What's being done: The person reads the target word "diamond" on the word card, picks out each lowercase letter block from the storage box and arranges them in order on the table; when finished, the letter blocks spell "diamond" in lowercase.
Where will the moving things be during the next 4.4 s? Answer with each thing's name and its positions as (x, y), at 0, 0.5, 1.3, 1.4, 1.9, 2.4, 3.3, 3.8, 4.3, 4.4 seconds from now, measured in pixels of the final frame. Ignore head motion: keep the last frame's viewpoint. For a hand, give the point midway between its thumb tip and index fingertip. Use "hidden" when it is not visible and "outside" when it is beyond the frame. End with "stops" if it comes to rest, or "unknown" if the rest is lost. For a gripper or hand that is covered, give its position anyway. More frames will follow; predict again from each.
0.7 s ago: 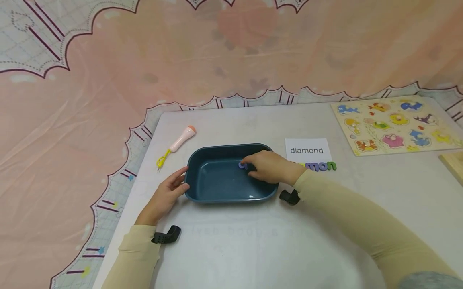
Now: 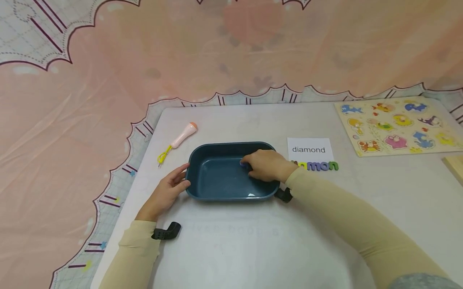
purple lowercase letter d block: (244, 165) (245, 168) (246, 170) (246, 170) (246, 170) (245, 164) (288, 148) (310, 147) (324, 149) (328, 149)
right hand: (240, 168) (241, 169) (242, 171) (241, 171) (241, 169) (240, 165) (281, 150) (303, 149) (318, 151) (322, 151)

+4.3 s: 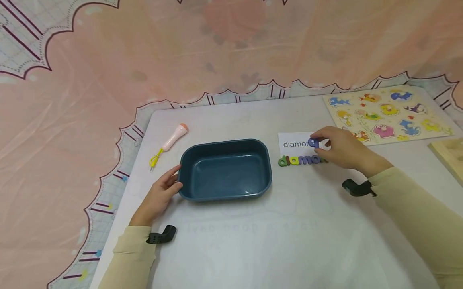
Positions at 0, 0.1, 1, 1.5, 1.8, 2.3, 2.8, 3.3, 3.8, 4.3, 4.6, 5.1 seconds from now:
purple lowercase letter d block: (313, 143) (317, 143) (334, 150) (335, 157) (334, 159) (335, 160) (335, 159) stops
right hand: (307, 145) (311, 145) (327, 152) (330, 158) (331, 159) (330, 162) (331, 161) (332, 160) (331, 161) (331, 161) (334, 158) (335, 154)

